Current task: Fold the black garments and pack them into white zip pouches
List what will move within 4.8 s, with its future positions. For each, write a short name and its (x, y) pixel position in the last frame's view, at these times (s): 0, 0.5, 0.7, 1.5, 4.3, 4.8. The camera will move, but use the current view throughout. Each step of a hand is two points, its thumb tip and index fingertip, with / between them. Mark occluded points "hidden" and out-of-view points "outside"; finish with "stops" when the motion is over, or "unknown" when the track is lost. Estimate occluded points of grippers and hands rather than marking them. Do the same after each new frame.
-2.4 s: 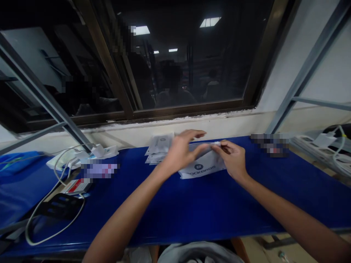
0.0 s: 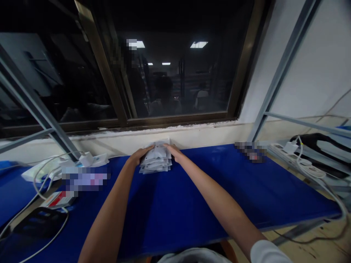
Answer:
white ROCKBROS zip pouch: (156, 152) (162, 145) (160, 144) (160, 145) (164, 145) (164, 145)
stack of white zip pouches: (156, 162) (159, 146) (158, 146) (158, 146) (165, 158) (166, 159)
left hand: (159, 145)/(156, 149) (160, 148)/(159, 140) (164, 153)/(160, 144) (159, 150)/(156, 140) (154, 140)/(161, 145) (153, 136)/(152, 134)
right hand: (161, 144)/(161, 145) (163, 146)/(167, 134) (163, 152)/(168, 138) (162, 150)/(168, 133) (173, 143)/(172, 138) (177, 138)/(176, 137)

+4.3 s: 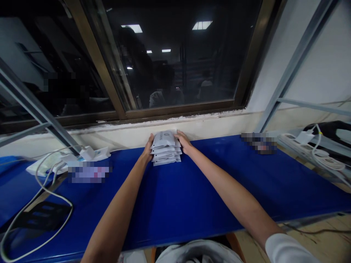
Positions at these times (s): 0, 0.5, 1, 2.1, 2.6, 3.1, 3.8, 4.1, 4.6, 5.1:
white ROCKBROS zip pouch: (165, 138) (165, 138) (166, 139) (171, 130) (169, 146) (152, 138) (159, 140) (159, 141) (163, 141) (163, 140)
stack of white zip pouches: (166, 151) (170, 161) stops
left hand: (154, 132)/(162, 138) (152, 128)/(152, 126) (159, 137)/(157, 135) (168, 135)/(159, 121) (164, 121)/(163, 122) (135, 112)/(137, 113) (144, 111)/(146, 113) (145, 112)/(147, 114) (151, 113)/(152, 115) (150, 112)/(150, 114)
right hand: (174, 135)/(173, 131) (179, 130)/(177, 129) (178, 139)/(177, 137) (177, 119)/(178, 124) (166, 123)/(170, 127) (172, 129)/(183, 135) (168, 126)/(162, 124) (167, 129)/(164, 127) (167, 131)/(166, 130) (171, 131)/(166, 132)

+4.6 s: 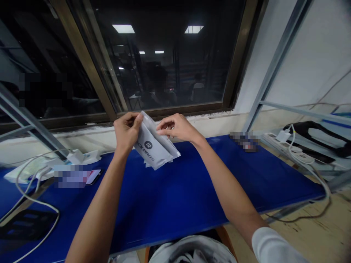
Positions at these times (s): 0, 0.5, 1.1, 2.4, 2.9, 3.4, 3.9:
white ROCKBROS zip pouch: (154, 143) (153, 142) (156, 142) (158, 194) stops
black garment: hidden hidden (159, 116) (192, 121) (190, 135) (178, 131) (190, 154)
left hand: (142, 116)/(143, 118) (141, 115)/(141, 117) (136, 109)/(138, 113) (179, 147)/(175, 146) (172, 122)/(175, 124) (164, 113)/(160, 112) (159, 110)/(153, 106)
right hand: (158, 133)/(157, 132) (161, 133)/(156, 134) (160, 118)/(160, 121) (193, 112)/(191, 106) (188, 127)/(187, 123) (188, 133)/(192, 137) (212, 120)/(210, 116)

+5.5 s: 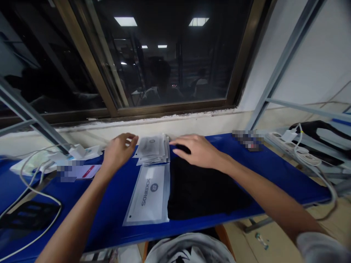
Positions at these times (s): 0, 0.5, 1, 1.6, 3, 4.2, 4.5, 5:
white ROCKBROS zip pouch: (151, 146) (151, 146) (157, 149) (169, 154) (152, 193) (149, 198) stops
black garment: hidden hidden hidden hidden (222, 117) (200, 154) (201, 148) (191, 144)
left hand: (139, 141)/(136, 144) (143, 134)/(137, 136) unknown
right hand: (175, 154)/(169, 148) (175, 132)/(172, 133) (171, 130)/(170, 124) (172, 121)/(173, 128) (235, 86)/(239, 101) (182, 118)/(186, 125) (193, 113)/(191, 118) (214, 117)/(209, 113)

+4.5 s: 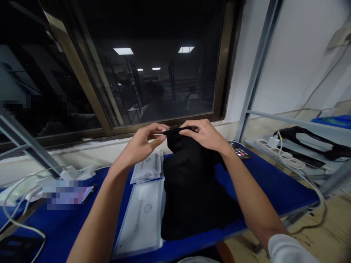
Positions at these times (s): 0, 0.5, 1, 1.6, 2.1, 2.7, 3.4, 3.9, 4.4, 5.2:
white ROCKBROS zip pouch: (148, 166) (148, 166) (148, 166) (148, 166) (148, 166) (148, 166) (148, 166) (148, 166) (153, 167) (165, 171)
black garment: (189, 161) (182, 157) (189, 112) (174, 174) (216, 139) (181, 141) (196, 200) stops
left hand: (171, 138)/(169, 136) (157, 120)/(150, 116) (157, 93)/(140, 89) (198, 105)/(188, 101) (185, 136)/(184, 136) (158, 111)/(155, 109) (170, 243)/(180, 227) (144, 155)/(139, 157) unknown
right hand: (178, 131)/(178, 134) (200, 132)/(196, 128) (223, 101)/(224, 100) (186, 124)/(193, 97) (230, 99)/(241, 102) (209, 109)/(212, 105) (240, 188)/(234, 186) (176, 163)/(171, 157) (171, 143)/(169, 139) (166, 142)/(170, 143)

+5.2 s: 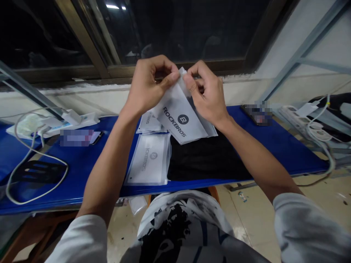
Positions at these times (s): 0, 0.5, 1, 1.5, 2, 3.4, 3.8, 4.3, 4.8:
white ROCKBROS zip pouch: (182, 115) (141, 85) (165, 111) (140, 159) (145, 159) stops
black garment: hidden hidden (185, 111) (262, 6) (198, 54) (204, 94) (202, 150) stops
left hand: (188, 79)/(179, 78) (105, 27)/(99, 38) (166, 62)/(160, 69) (160, 113)/(159, 117) (155, 169)/(162, 150) (146, 43)/(142, 37) (164, 123)/(182, 107) (158, 116)/(155, 112) unknown
right hand: (181, 79)/(184, 85) (182, 83)/(186, 91) (173, 113)/(179, 113) outside (235, 26)/(235, 28) (280, 19)/(285, 14) (297, 103)/(274, 93) (208, 112)/(211, 110) (200, 81)/(197, 74)

